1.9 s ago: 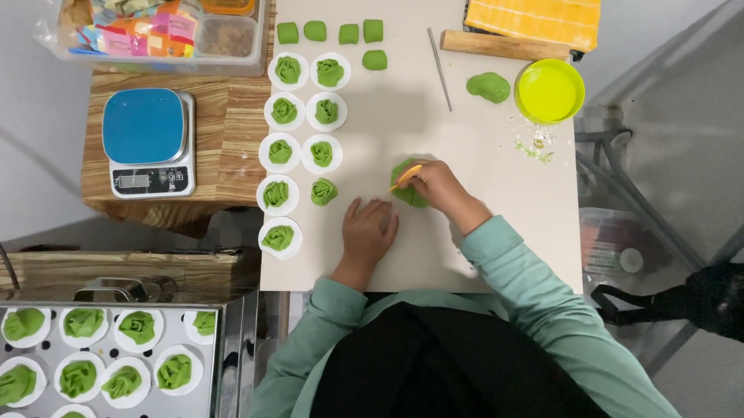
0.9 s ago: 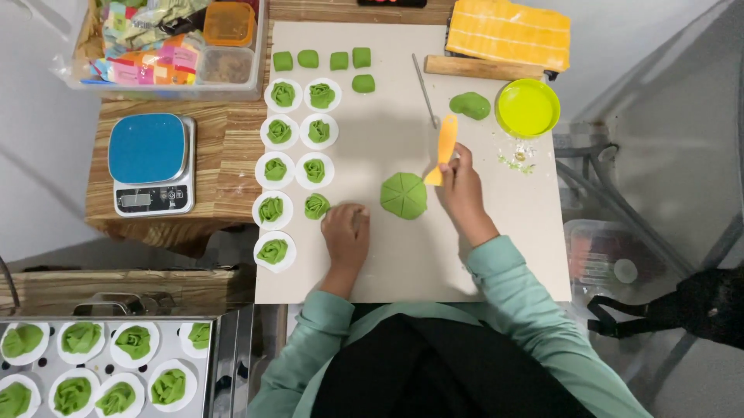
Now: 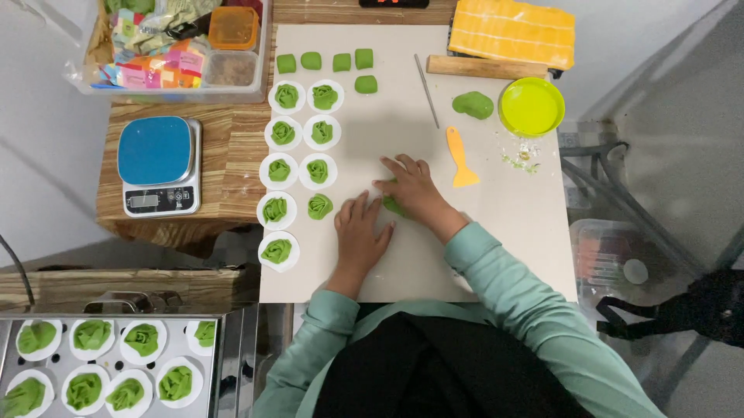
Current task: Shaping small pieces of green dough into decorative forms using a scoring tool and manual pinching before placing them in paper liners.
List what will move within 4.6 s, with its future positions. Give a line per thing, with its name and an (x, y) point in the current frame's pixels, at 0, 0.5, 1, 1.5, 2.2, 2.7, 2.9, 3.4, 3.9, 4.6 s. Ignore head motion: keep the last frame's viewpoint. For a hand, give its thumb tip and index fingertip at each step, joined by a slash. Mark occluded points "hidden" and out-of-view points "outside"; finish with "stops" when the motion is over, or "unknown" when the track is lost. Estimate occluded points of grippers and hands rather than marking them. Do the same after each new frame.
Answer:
left hand: (391, 224)/(379, 200) (388, 220)/(378, 201) (386, 220)/(377, 202) (390, 212)/(381, 196) (399, 196)/(396, 199) (402, 198)/(400, 200) (403, 201)/(400, 202) (403, 199)/(400, 201) (402, 201)/(399, 202) (400, 200)/(394, 192)
right hand: (387, 194)/(380, 188) (386, 192)/(389, 190) (387, 189)/(391, 187) (394, 190)/(396, 186) (407, 184)/(397, 181) (406, 186)/(401, 187) (407, 186)/(403, 188) stops

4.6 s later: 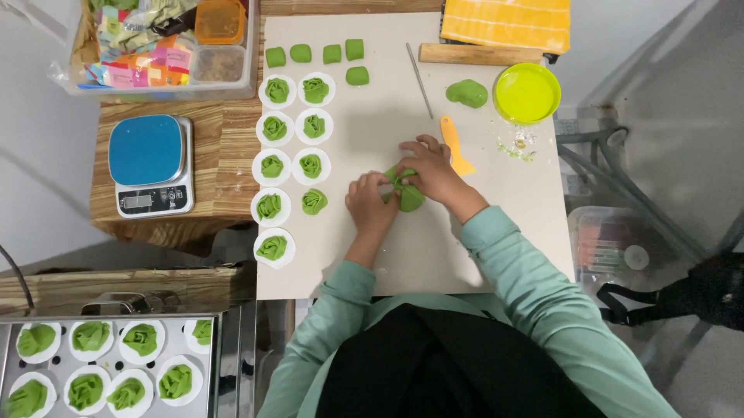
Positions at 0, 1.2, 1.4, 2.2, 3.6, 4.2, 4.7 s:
left hand: (395, 193)/(388, 185) (396, 194)/(392, 185) (395, 193)/(393, 185) (394, 192)/(391, 185) (396, 202)/(396, 195) (399, 204)/(400, 197) (397, 202)/(399, 202)
right hand: (405, 181)/(401, 177) (402, 178)/(401, 177) (403, 179)/(400, 177) (420, 178)/(400, 182) (404, 206)/(409, 204) (409, 199)/(408, 196) (410, 193)/(411, 197)

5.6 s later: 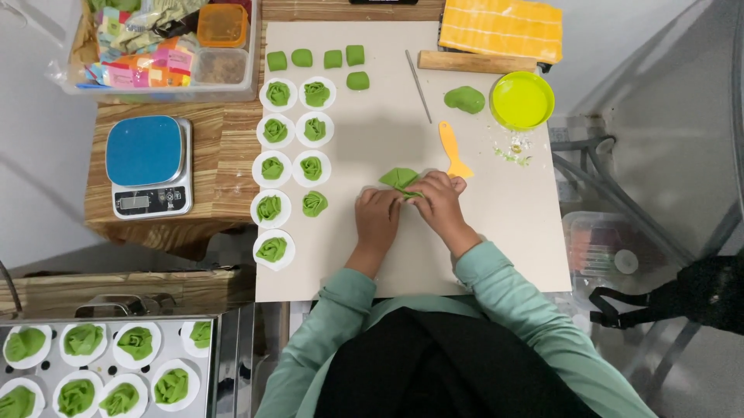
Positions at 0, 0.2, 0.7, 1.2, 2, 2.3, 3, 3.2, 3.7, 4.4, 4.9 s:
right hand: (407, 197)/(407, 189) (406, 194)/(405, 194) (406, 193)/(405, 193) (406, 193)/(407, 194) (410, 196)/(407, 191) (411, 197)/(409, 192) (411, 190)/(408, 188) (412, 188)/(410, 186) (413, 187)/(412, 189) (416, 188)/(415, 189) (423, 194)/(415, 193)

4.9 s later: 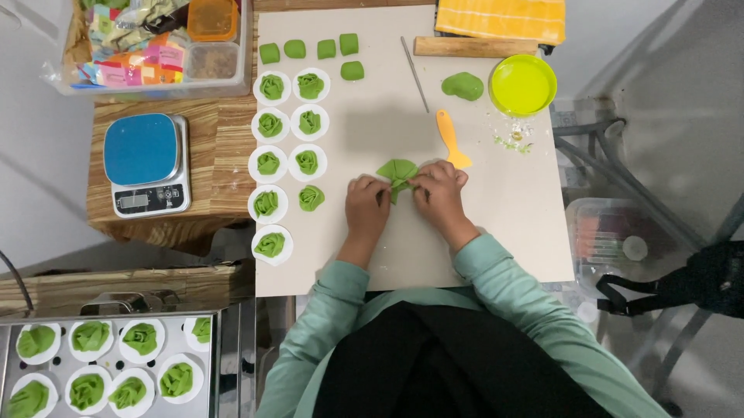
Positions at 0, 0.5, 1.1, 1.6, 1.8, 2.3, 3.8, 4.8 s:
left hand: (386, 188)/(389, 189) (389, 189)/(388, 190) (373, 183)/(374, 170) (382, 171)/(383, 164) (385, 170)/(387, 164) (380, 164)/(382, 156) (387, 174)/(388, 165) (385, 186)/(389, 164)
right hand: (419, 186)/(411, 185) (419, 187)/(411, 185) (416, 171)/(407, 162) (409, 154)/(397, 151) (408, 156)/(396, 152) (394, 160)/(393, 164) (402, 165)/(401, 170) (401, 166)/(396, 168)

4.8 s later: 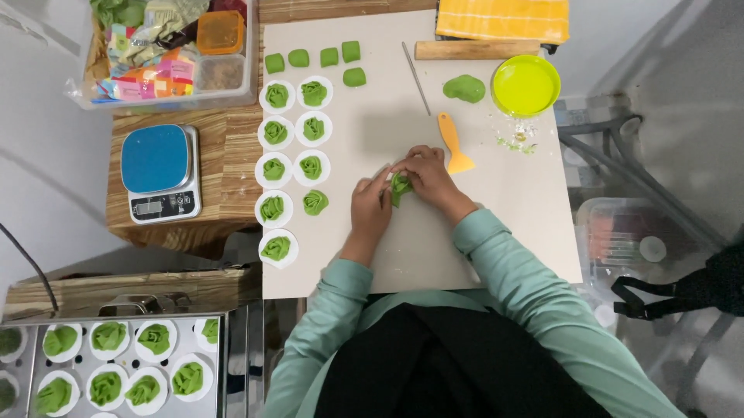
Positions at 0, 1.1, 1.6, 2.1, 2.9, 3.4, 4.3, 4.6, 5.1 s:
left hand: (386, 190)/(389, 169) (393, 193)/(385, 168) (391, 193)/(385, 170) (388, 204)/(387, 172) (370, 200)/(372, 186) (384, 204)/(385, 193) (388, 188)/(388, 190) stops
right hand: (402, 170)/(397, 172) (407, 174)/(408, 177) (407, 176)/(405, 173) (418, 167)/(407, 169) (390, 199)/(401, 202) (391, 194)/(398, 200) stops

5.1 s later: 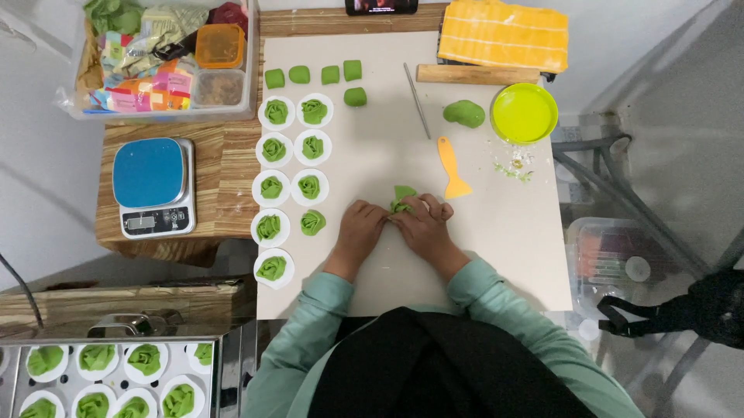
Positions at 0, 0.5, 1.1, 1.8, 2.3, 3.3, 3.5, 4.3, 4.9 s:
left hand: (386, 214)/(385, 214) (387, 215)/(387, 214) (382, 217)/(385, 205) (386, 208)/(386, 204) (387, 211)/(390, 207) (378, 188)/(380, 178) (385, 184)/(392, 176) (397, 192)/(400, 181) (400, 192)/(400, 191)
right hand: (394, 219)/(399, 220) (398, 218)/(404, 218) (407, 218)/(411, 218) (406, 218)/(413, 218) (409, 218)/(411, 217) (411, 188)/(410, 181) (409, 188)/(413, 188) (411, 191)/(411, 192) (406, 197)/(409, 191)

